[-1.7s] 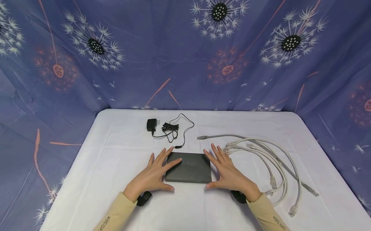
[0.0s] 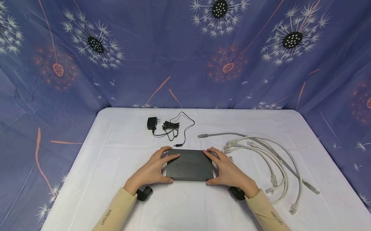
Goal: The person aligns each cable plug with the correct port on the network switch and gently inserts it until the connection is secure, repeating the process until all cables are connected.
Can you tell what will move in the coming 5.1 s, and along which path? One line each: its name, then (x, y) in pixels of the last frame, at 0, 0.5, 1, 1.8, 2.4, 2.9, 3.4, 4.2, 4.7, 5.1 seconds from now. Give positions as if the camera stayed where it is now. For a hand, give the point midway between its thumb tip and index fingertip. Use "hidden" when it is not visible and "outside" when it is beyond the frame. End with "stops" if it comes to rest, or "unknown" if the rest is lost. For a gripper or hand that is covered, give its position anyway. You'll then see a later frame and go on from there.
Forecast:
dark gray network switch: (190, 165) (192, 161) (193, 159) (193, 154) (192, 149) (190, 147) (190, 146) (183, 145) (180, 145) (178, 147)
left hand: (179, 168) (180, 165) (179, 164) (177, 155) (175, 149) (176, 149) (178, 147) (178, 142) (173, 140) (173, 141)
right hand: (209, 167) (212, 164) (214, 164) (216, 160) (215, 158) (212, 156) (208, 156) (203, 157) (199, 164) (198, 167)

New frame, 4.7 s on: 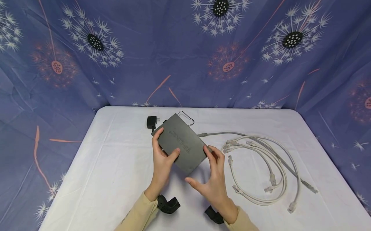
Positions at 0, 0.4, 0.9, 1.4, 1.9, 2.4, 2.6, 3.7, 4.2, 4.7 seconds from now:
dark gray network switch: (180, 144) (178, 146) (176, 151) (173, 153) (168, 155) (165, 157) (164, 158) (163, 159) stops
left hand: (173, 139) (173, 140) (170, 141) (168, 142) (165, 144) (161, 146) (160, 147) stops
right hand: (200, 163) (198, 166) (194, 168) (197, 162) (200, 148) (194, 144) (191, 143) (187, 143) (186, 144) (190, 143)

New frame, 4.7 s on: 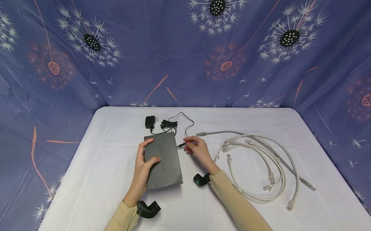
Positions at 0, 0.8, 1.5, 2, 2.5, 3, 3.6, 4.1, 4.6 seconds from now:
dark gray network switch: (162, 160) (166, 162) (168, 164) (170, 165) (171, 165) (173, 166) (175, 167) stops
left hand: (158, 149) (162, 151) (165, 153) (166, 153) (169, 154) (171, 154) (173, 155) stops
right hand: (189, 142) (194, 141) (197, 141) (199, 141) stops

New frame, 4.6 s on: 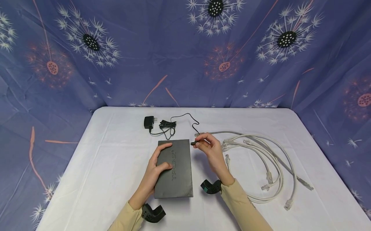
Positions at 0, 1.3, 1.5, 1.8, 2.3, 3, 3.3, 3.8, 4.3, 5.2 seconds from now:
right hand: (199, 142) (198, 146) (198, 145) (197, 144) (197, 144) (203, 135) (206, 135) (211, 136) (220, 137) (234, 140)

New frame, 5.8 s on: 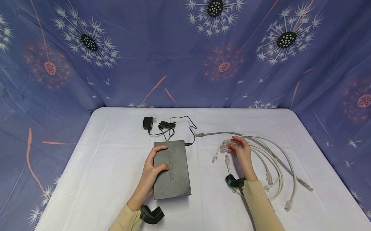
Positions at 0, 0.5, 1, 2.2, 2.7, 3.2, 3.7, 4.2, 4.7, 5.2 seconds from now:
light gray Ethernet cable: (252, 150) (252, 150) (254, 151) (251, 150) (248, 146) (243, 140) (238, 138) stops
left hand: (171, 157) (172, 158) (172, 158) (173, 159) (173, 158) (174, 158) (176, 158) (177, 158) stops
right hand: (236, 142) (236, 142) (235, 142) (228, 143) (224, 144) (221, 147) (218, 150) (216, 149) (211, 151) (210, 149)

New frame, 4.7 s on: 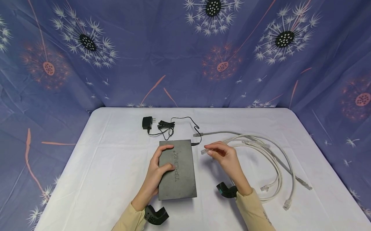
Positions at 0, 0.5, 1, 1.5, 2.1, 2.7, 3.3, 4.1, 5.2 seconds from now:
right hand: (210, 150) (209, 149) (206, 149) (205, 148) (203, 149) (203, 150) stops

